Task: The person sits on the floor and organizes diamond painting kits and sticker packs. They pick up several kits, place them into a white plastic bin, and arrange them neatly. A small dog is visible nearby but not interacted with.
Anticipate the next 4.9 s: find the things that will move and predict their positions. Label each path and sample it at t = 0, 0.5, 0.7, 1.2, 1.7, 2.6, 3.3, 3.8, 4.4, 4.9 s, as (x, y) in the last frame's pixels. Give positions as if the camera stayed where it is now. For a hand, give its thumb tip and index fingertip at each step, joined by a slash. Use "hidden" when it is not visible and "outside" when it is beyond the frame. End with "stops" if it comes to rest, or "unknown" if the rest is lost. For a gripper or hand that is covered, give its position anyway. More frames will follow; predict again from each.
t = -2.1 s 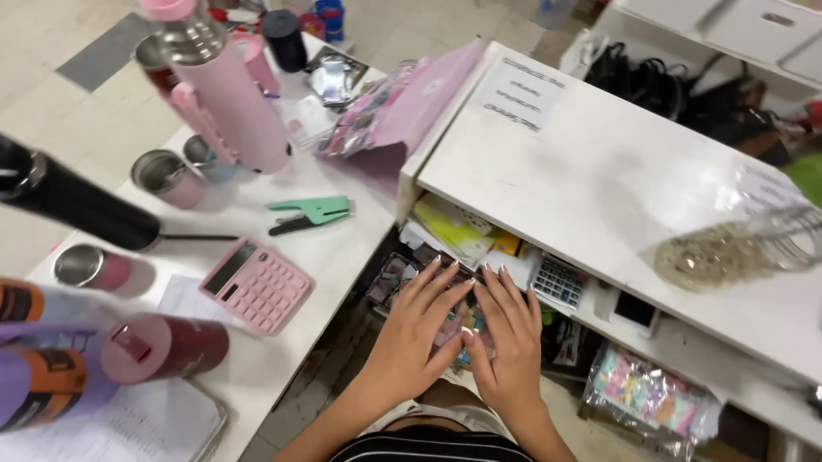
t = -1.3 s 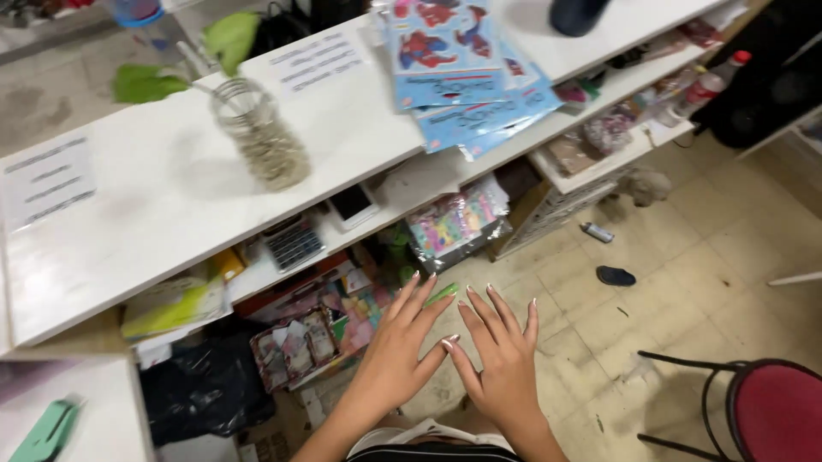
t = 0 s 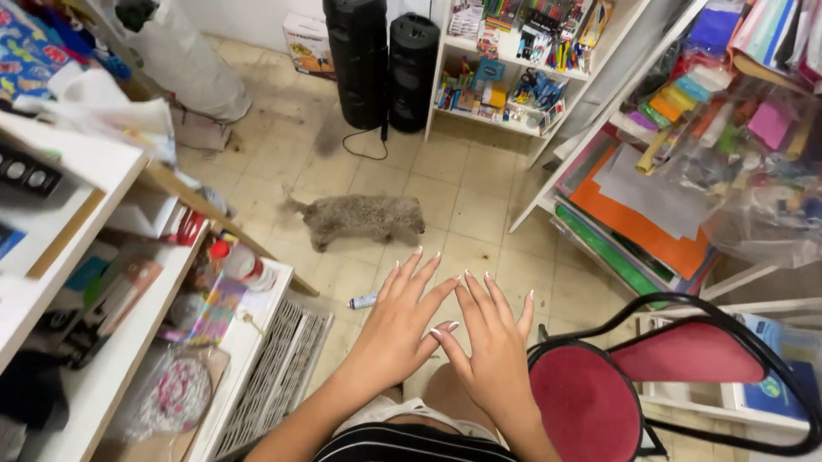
left hand: (450, 324)/(456, 283) (489, 72)/(484, 38) (458, 36)/outside outside outside outside outside outside outside outside
right hand: (438, 330)/(455, 288) (474, 83)/(482, 47) (454, 32)/outside outside outside outside outside outside outside outside

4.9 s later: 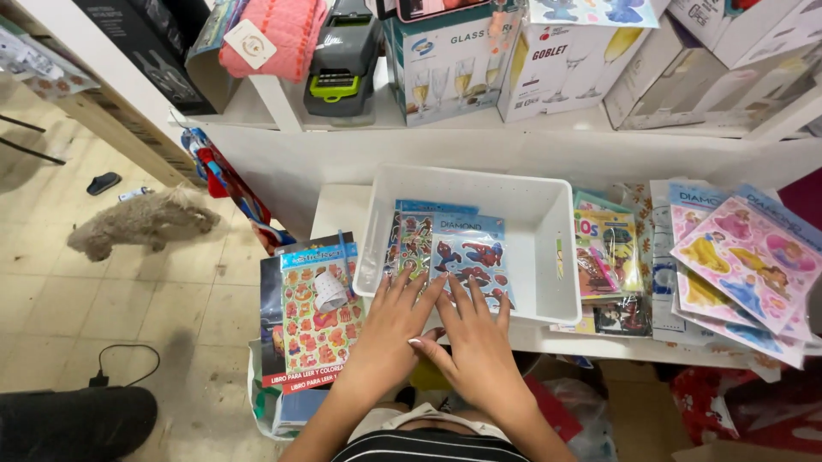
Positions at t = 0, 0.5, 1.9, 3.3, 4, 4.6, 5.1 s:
princess diamond painting kit: (751, 257) (751, 257) (751, 257) (757, 246) (758, 241) (700, 220) (509, 228)
left hand: (437, 327)/(443, 280) (441, 331)/(452, 287) (504, 418)/(539, 391) (734, 265)/(758, 239) (712, 257)/(745, 231) (664, 246)/(656, 207) (489, 235)/(501, 211)
right hand: (413, 339)/(435, 287) (417, 343)/(446, 291) (479, 408)/(533, 394) (750, 267)/(784, 260) (729, 263)/(758, 256) (694, 261)/(758, 233) (513, 309)/(523, 221)

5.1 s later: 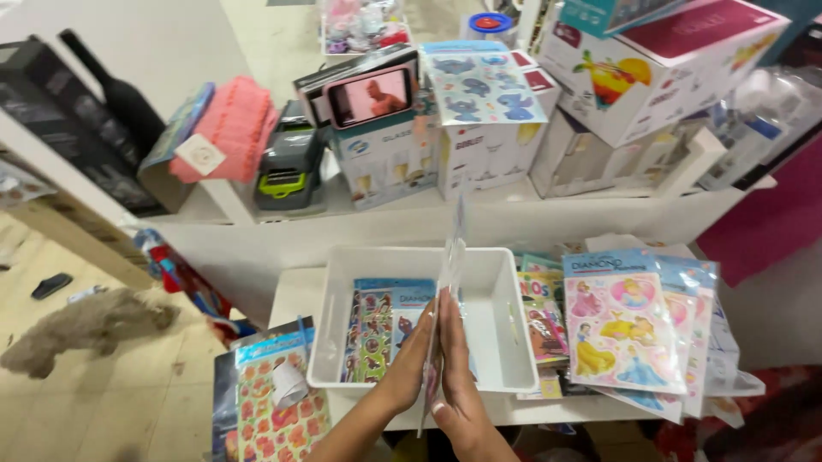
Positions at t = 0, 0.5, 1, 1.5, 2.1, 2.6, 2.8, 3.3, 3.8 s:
princess diamond painting kit: (446, 308) (353, 320) (336, 339) (310, 372) (363, 380) (228, 398) (220, 413) (318, 364) (479, 285)
left hand: (429, 316)/(443, 289) (370, 392)/(380, 341) (351, 407)/(381, 357) (318, 367)/(371, 341) (322, 370)/(327, 359) (202, 420)/(201, 399) (194, 438)/(189, 416) (304, 418)/(266, 379) (426, 320)/(402, 275)
right hand: (440, 397)/(451, 303) (308, 424)/(328, 347) (311, 432)/(316, 366) outside/(332, 388) (412, 401)/(435, 354) outside/(291, 404) outside/(290, 398) (347, 425)/(404, 347) (471, 336)/(534, 297)

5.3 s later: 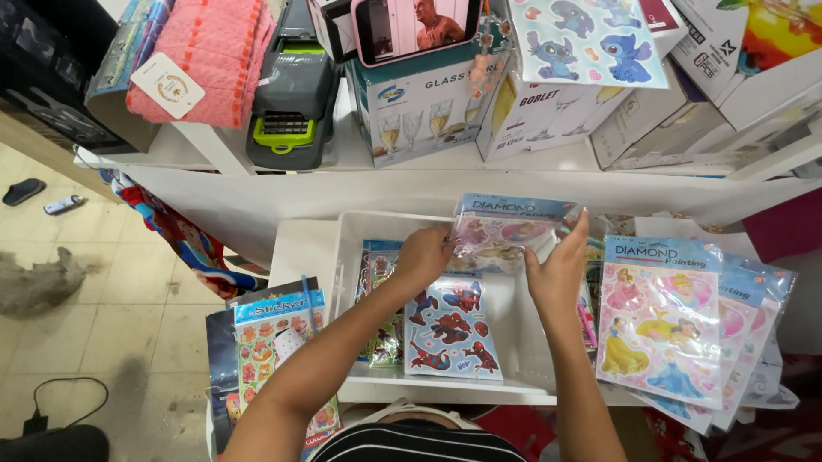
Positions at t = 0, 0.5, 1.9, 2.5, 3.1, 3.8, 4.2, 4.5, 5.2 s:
princess diamond painting kit: (511, 235) (496, 225) (492, 218) stops
princess diamond painting kit: (660, 318) (660, 318) (660, 308) (591, 267) (494, 253) (538, 290) (482, 302) (472, 307) (439, 321)
left hand: (455, 242)/(447, 241) (478, 265)/(460, 264) (696, 354)/(667, 327) (550, 317)/(558, 295) (442, 311)/(447, 278) (475, 356)/(482, 300) (426, 339)/(427, 291) (421, 348)/(424, 303) (412, 347)/(411, 308)
right hand: (529, 250)/(589, 210) (516, 284)/(554, 240) (667, 360)/(692, 351) (529, 366)/(550, 339) (504, 344)/(551, 314) (524, 358)/(539, 321) (471, 358)/(514, 321) (451, 366)/(459, 329) (425, 366)/(431, 324)

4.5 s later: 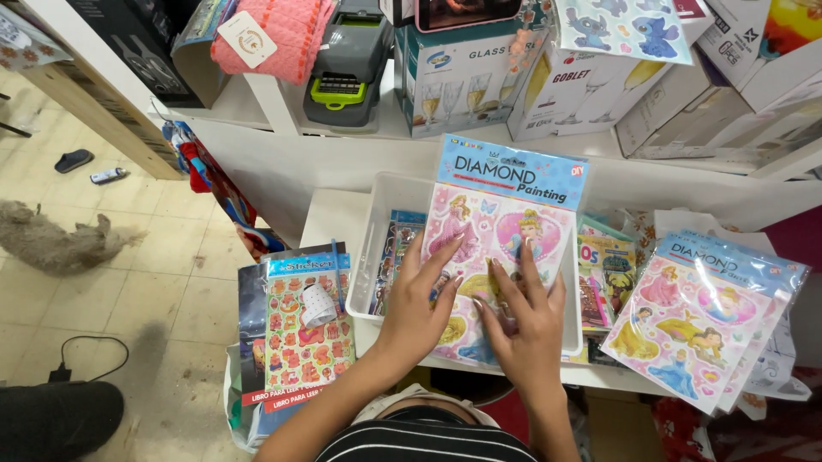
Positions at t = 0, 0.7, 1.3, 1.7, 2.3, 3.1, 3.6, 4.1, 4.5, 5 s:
princess diamond painting kit: (501, 250) (466, 270) (472, 277) (493, 280) (573, 300) (652, 295) (608, 299) (542, 351) stops
left hand: (452, 281)/(459, 239) (441, 290)/(442, 255) (456, 294)/(451, 259) (471, 297)/(470, 261) (536, 315)/(554, 285) (637, 306)/(639, 281) (608, 317)/(610, 288) (555, 305)/(560, 281) (426, 325)/(422, 300) (301, 340)/(303, 324)
right hand: (479, 300)/(490, 262) (452, 306)/(461, 269) (465, 308)/(477, 273) (481, 310)/(494, 276) (556, 328)/(577, 296) (645, 303)/(664, 284) (604, 318)/(614, 285) (558, 310)/(571, 275) (427, 332)/(426, 287) (315, 350)/(299, 317)

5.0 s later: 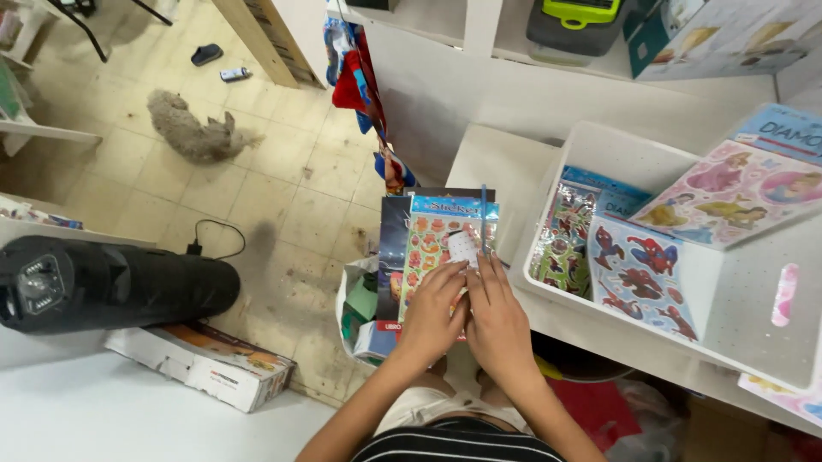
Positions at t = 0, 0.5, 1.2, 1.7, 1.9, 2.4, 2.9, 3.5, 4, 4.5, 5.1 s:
roll of white price labels: (464, 248) (457, 238) (456, 240) (440, 226) (446, 214) (453, 217) (455, 215) (447, 219) (447, 212) (440, 216) (440, 216)
blue pen: (484, 218) (484, 218) (475, 216) (483, 219) (481, 219) (469, 224) (470, 253) (455, 283) (445, 279) (441, 275) (485, 262)
left hand: (468, 295)/(472, 278) (446, 272)/(456, 255) (448, 261)/(440, 250) (435, 248)/(421, 235) (448, 250)/(442, 234) (461, 251)/(465, 239) (447, 243)/(454, 231) (437, 242)/(426, 221) (424, 246)/(426, 230) (429, 264)/(442, 242) (433, 263)/(440, 247)
right hand: (474, 306)/(471, 271) (469, 278)/(471, 240) (464, 260)/(474, 257) (461, 256)/(464, 257) (463, 255)/(468, 254) (457, 260)/(460, 260) (462, 260)/(462, 256) (454, 256)/(453, 241) (458, 254)/(458, 247) (464, 254)/(458, 236) (447, 247)/(448, 245)

